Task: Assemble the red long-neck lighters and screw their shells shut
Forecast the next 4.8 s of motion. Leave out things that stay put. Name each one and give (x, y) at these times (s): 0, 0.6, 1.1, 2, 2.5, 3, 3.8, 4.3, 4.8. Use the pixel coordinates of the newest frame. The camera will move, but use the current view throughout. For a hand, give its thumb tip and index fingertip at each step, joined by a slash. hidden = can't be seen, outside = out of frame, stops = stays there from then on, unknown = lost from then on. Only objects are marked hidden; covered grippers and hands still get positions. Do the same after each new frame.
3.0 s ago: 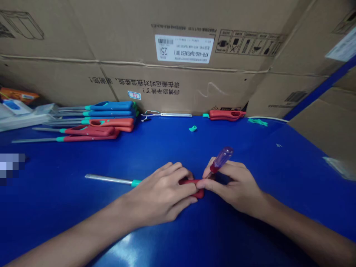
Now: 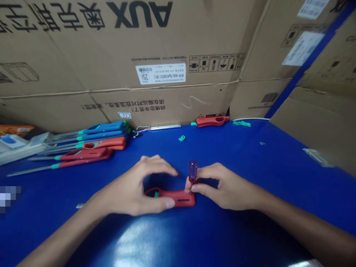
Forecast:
purple-handled screwdriver: (192, 177) (191, 183) (191, 186) (195, 177) (195, 181) (196, 179) (195, 174) (197, 177) (197, 177)
left hand: (175, 200)/(181, 172) (175, 207)/(178, 196) (175, 207)/(176, 196) stops
right hand: (191, 186)/(187, 194) (189, 191)/(192, 196) (184, 197)/(190, 197) (188, 191)/(190, 193) (183, 195)/(193, 194) (181, 193)/(195, 196) (188, 187)/(188, 193) (183, 192)/(193, 193) (182, 192)/(194, 193)

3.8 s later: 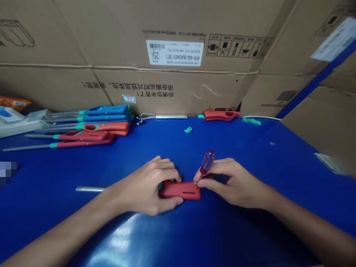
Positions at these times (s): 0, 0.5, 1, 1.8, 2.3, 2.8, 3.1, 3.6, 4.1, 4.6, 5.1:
right hand: (197, 181)/(196, 187) (191, 185)/(201, 187) (190, 185)/(203, 187) (197, 179)/(195, 186) (194, 182)/(198, 186) (192, 184)/(199, 188) (192, 187)/(199, 188) (196, 183)/(193, 190) (194, 182)/(196, 189) (191, 184)/(197, 188) (191, 186)/(199, 187)

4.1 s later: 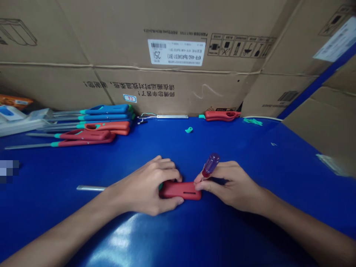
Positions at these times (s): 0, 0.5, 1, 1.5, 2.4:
purple-handled screwdriver: (207, 171) (208, 171) (210, 172) (213, 166) (206, 172)

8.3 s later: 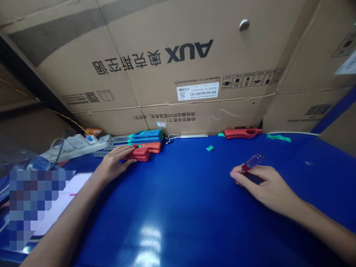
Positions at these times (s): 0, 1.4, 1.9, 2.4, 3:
left hand: (136, 158)/(137, 149) (126, 155)/(126, 148) unknown

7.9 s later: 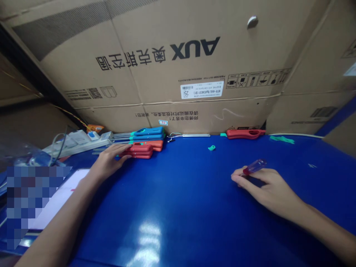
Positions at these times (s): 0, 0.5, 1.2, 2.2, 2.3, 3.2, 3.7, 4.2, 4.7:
purple-handled screwdriver: (249, 170) (249, 170) (273, 125) (264, 152) (264, 151) (274, 155) (260, 174) (264, 167) (255, 170)
red lighter shell half: (245, 133) (245, 133) (245, 133) (230, 178) (231, 177) (205, 165) (215, 179) (204, 172) (194, 171)
red lighter shell half: (245, 136) (245, 136) (245, 137) (231, 181) (231, 180) (207, 168) (208, 190) stops
right hand: (233, 175)/(234, 182) (233, 175)/(233, 182) (257, 123)/(256, 123) (245, 149)/(255, 158) (246, 149)/(255, 154) (270, 149)/(270, 156) (243, 173)/(251, 182) (246, 160)/(253, 167) (242, 168)/(245, 173)

